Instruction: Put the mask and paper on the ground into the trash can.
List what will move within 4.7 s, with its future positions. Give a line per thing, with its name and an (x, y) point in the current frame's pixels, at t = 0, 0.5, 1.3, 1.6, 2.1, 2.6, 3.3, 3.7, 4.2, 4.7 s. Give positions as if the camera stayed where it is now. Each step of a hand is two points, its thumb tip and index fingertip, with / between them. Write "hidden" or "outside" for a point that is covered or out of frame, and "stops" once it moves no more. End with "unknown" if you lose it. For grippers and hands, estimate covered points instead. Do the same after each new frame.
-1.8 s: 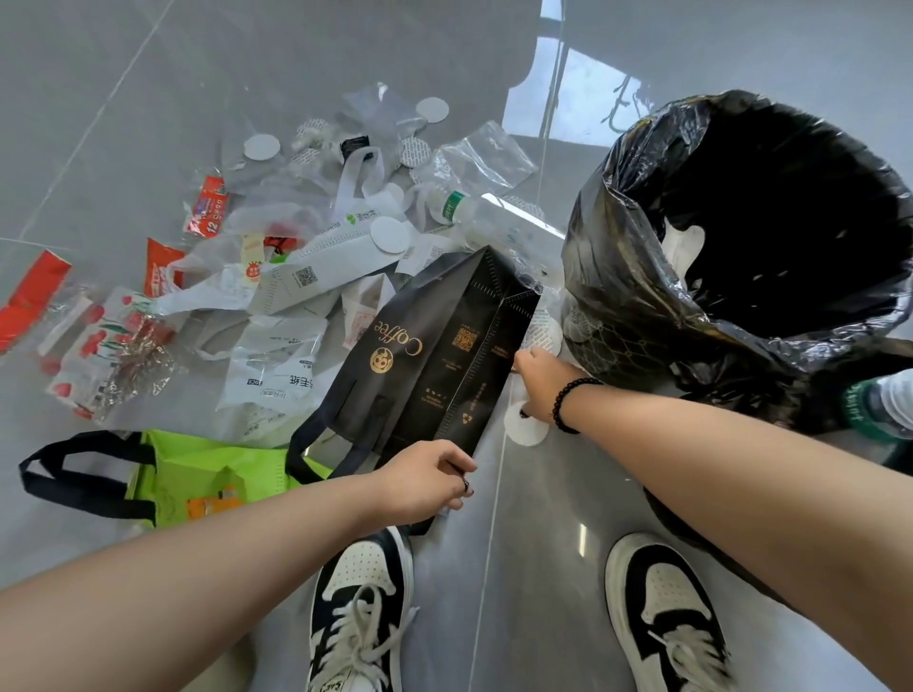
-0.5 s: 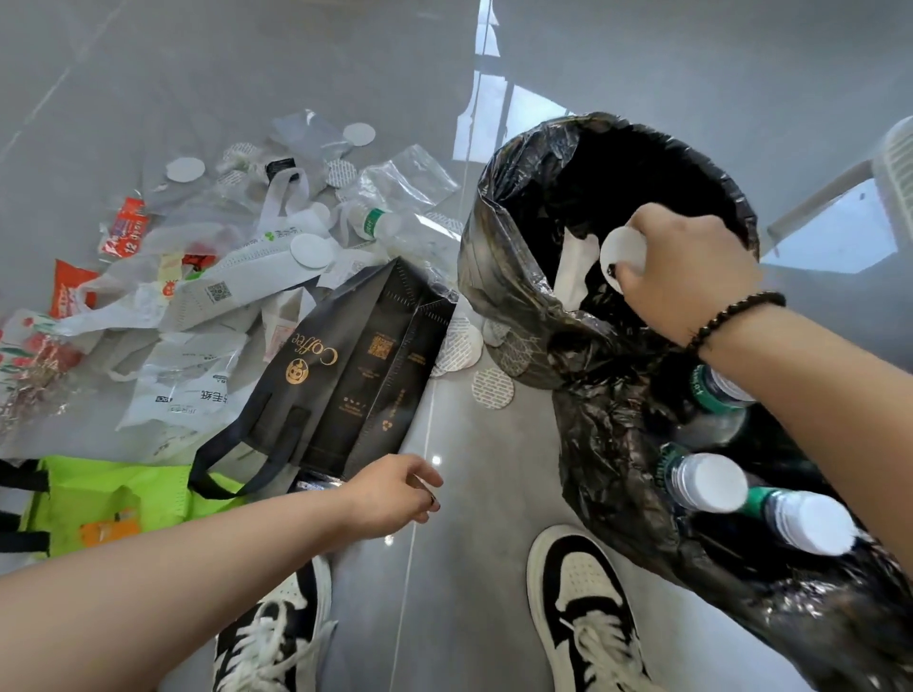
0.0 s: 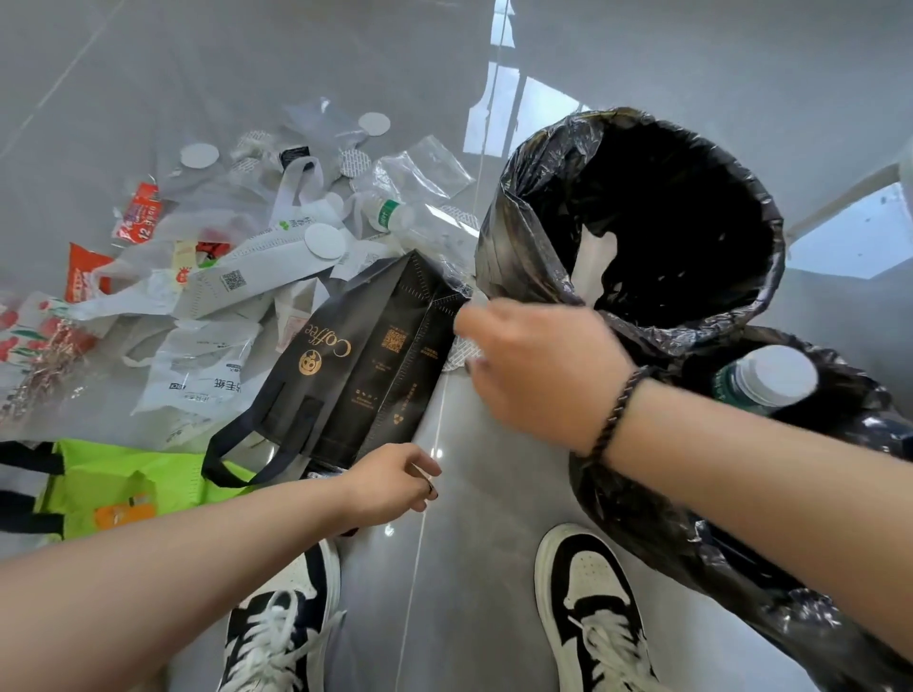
printed white round seals: hidden hidden (443, 391) (494, 413) (468, 444) (479, 393) (601, 206) hidden hidden hidden
black Coffee tote bag: (364, 365) (364, 365) (364, 365) (364, 365) (364, 365) (364, 365) (364, 365) (368, 370) (427, 386) (442, 389)
crumpled white paper with green sticker: (298, 307) (298, 307) (298, 307) (298, 307) (298, 307) (298, 307) (298, 307) (298, 307) (298, 307) (307, 336)
left hand: (419, 486)/(439, 474) (400, 468)/(417, 456) (415, 443)/(418, 427) (466, 402)/(436, 411) (460, 412)/(466, 425) (442, 365)/(457, 383) (413, 359)/(420, 365) (329, 405)/(280, 355) (365, 432)/(349, 397) (308, 366)/(275, 350)
right hand: (482, 352)/(474, 336) (509, 400)/(496, 363) (434, 396)/(445, 391) (469, 416)/(491, 414) (455, 480)/(458, 377) (478, 424)/(477, 340) (563, 211)/(586, 176) (574, 198)/(593, 149) (417, 453)/(405, 403) (396, 324)/(484, 284)

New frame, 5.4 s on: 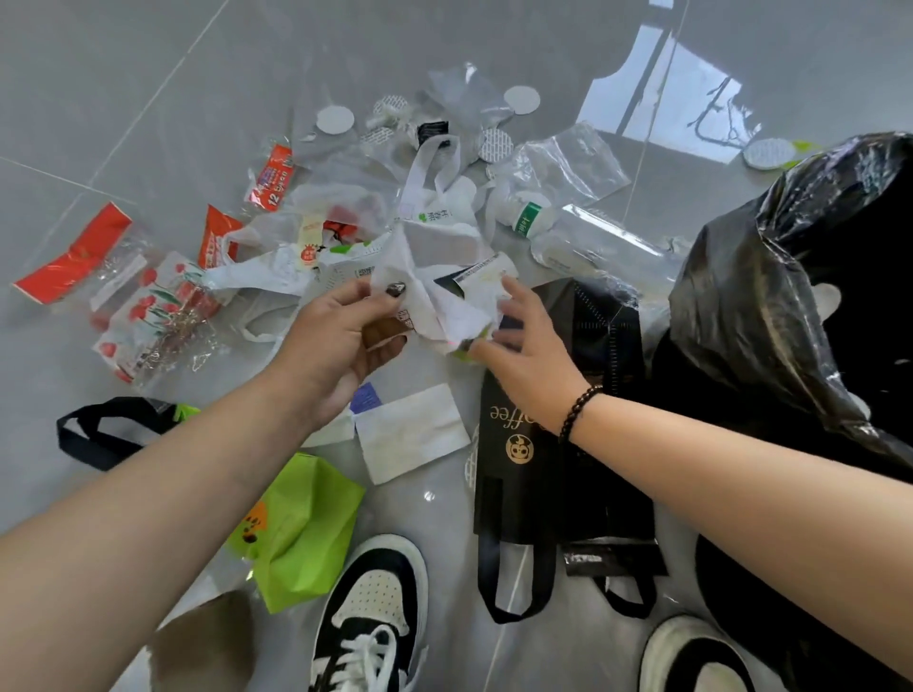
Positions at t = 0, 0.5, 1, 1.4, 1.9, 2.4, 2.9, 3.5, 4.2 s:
crumpled white paper with green sticker: (435, 285) (393, 344) (330, 361) (329, 362) (458, 342) outside outside hidden hidden
flat white tissue: (411, 432) (411, 432) (411, 432) (410, 417) (538, 399) outside outside (854, 361) (854, 361)
left hand: (399, 299)/(404, 288) (412, 349)/(398, 333) (327, 366)/(331, 327) (331, 367)/(325, 332) (442, 341)/(439, 329) outside outside (517, 297)/(523, 296) (333, 371)/(337, 362)
right hand: (462, 336)/(497, 280) (441, 364)/(434, 329) (437, 375)/(439, 350) (432, 407)/(437, 397) (526, 346)/(522, 332) outside outside outside (428, 435)/(435, 439)

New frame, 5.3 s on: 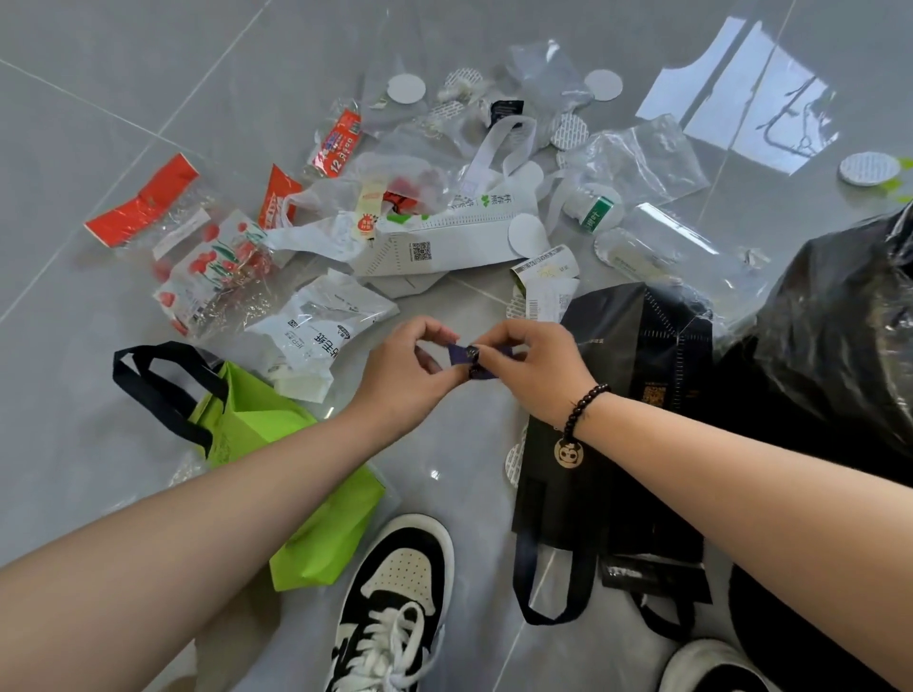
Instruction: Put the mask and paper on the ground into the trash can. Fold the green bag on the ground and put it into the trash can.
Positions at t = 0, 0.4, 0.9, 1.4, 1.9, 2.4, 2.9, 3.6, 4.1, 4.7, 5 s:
small purple card: (474, 360) (489, 365) (582, 251) (682, 298) (828, 367) outside outside outside hidden hidden hidden
white plastic wrapper with black print: (322, 322) (354, 324) (477, 319) (630, 455) (748, 428) (807, 465) outside outside outside stops
left hand: (474, 362)/(453, 339) (328, 364)/(313, 281) (444, 327)/(473, 289) (626, 411)/(606, 354) (636, 420)/(633, 376) (710, 473)/(662, 393) (758, 488)/(767, 442) (541, 472)/(547, 443) (355, 437)/(249, 384) (264, 446)/(239, 416) (261, 463)/(268, 450)
right hand: (476, 349)/(472, 351) (490, 342)/(491, 338) (593, 261)/(581, 231) (673, 478)/(634, 378) (738, 413)/(780, 362) (854, 474)/(879, 421) outside outside (400, 501)/(388, 474) (400, 491)/(395, 468) (424, 503)/(416, 478)

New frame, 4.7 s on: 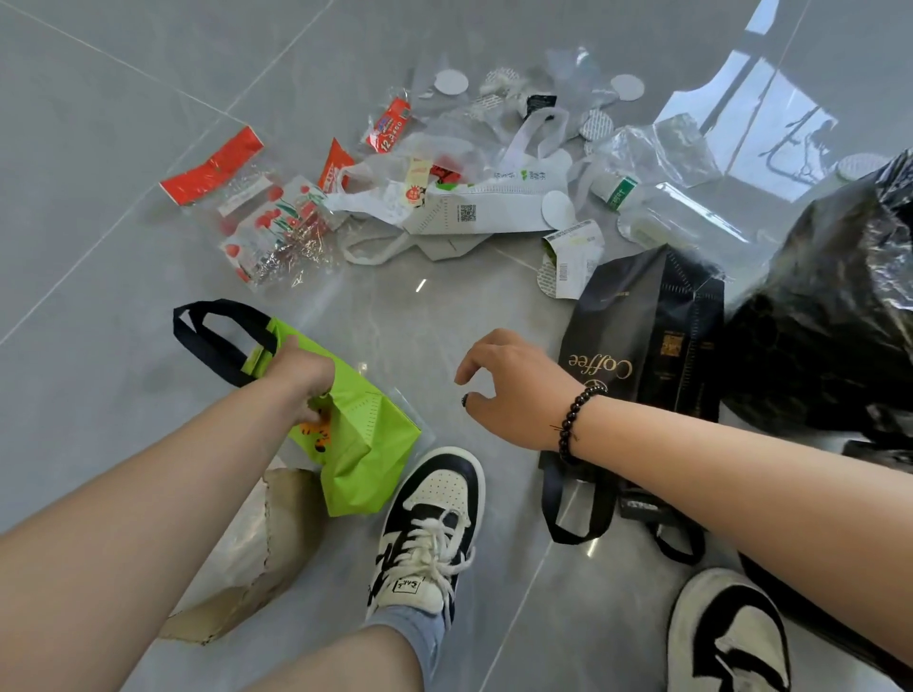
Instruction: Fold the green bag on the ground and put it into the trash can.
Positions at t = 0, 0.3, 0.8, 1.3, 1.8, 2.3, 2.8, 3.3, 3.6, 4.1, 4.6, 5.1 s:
green tote bag with black handles: (342, 425) (361, 412) (576, 328) (746, 461) (803, 469) (854, 280) (756, 424) (809, 391) (773, 345) (762, 397) (725, 383) (711, 363)
left hand: (324, 372)/(299, 350) (325, 382)/(332, 370) (438, 330)/(470, 272) (644, 434)/(634, 383) (620, 433)/(690, 419) (618, 304)/(544, 313) (683, 359)/(659, 322) (653, 370)/(646, 323) (645, 365)/(651, 320) (712, 435)/(611, 272) (679, 384)/(625, 351) (761, 384)/(607, 308)
right hand: (460, 390)/(454, 377) (481, 402)/(471, 386) (578, 359)/(598, 325) (684, 454)/(680, 401) (741, 450)/(785, 300) outside/(887, 409) (711, 526)/(731, 562) (777, 454)/(800, 363) (742, 383)/(719, 339) (712, 426)/(727, 355) (698, 357)/(718, 345) (614, 474)/(643, 328)

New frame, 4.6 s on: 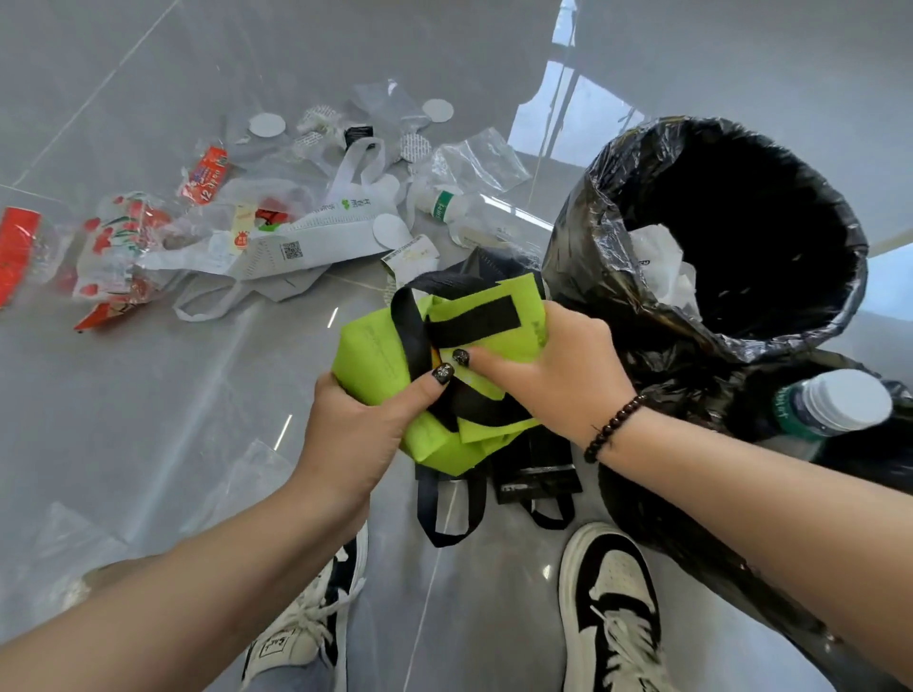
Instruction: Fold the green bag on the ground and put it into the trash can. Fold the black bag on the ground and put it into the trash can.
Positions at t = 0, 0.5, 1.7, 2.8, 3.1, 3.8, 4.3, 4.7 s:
green tote bag with black handles: (445, 371) (396, 361) (601, 288) (642, 264) (666, 254) (686, 254) (677, 258) (677, 258)
left hand: (448, 377)/(420, 355) (473, 365)/(386, 321) (515, 311)/(525, 292) (657, 318)/(653, 313) (655, 315)/(654, 310) (595, 353)/(619, 323) (374, 393)/(387, 373) (276, 477)/(236, 440)
right hand: (461, 348)/(490, 332) (401, 473)/(411, 333) (616, 340)/(666, 281) (639, 249)/(666, 222) (670, 238)/(701, 216) (662, 232)/(701, 204) (445, 288)/(461, 315) (381, 392)/(396, 398)

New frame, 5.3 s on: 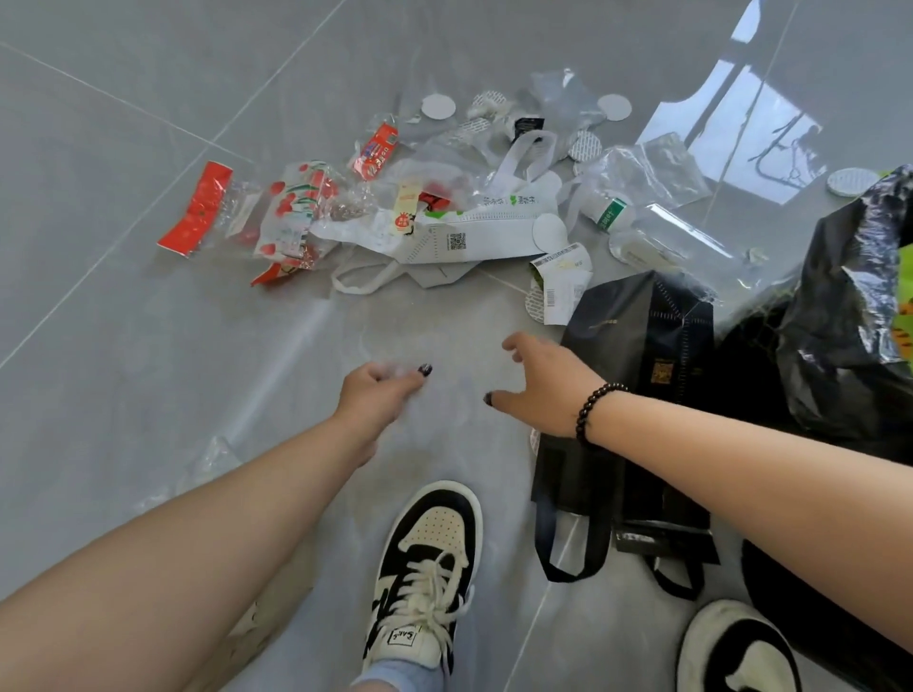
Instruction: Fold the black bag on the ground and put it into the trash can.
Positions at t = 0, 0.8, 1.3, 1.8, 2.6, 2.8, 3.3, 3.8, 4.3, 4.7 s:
translucent plastic pouches: (407, 399) (609, 417) (638, 362) (639, 423) (813, 456) (820, 442) outside outside outside outside
folded white barcode label: (562, 282) (562, 282) (570, 272) (591, 242) (669, 417) (701, 416) outside outside outside outside
left hand: (427, 370)/(410, 371) (533, 314)/(525, 299) (565, 310)/(566, 315) (568, 307)/(575, 301) (681, 520)/(679, 464) (728, 513)/(719, 462) (900, 344)/outside outside outside (880, 421)/outside
right hand: (484, 393)/(502, 343) (627, 412)/(621, 409) (649, 361)/(651, 361) (668, 442)/(673, 448) (907, 528)/(754, 437) (903, 499)/(784, 451) outside outside outside outside

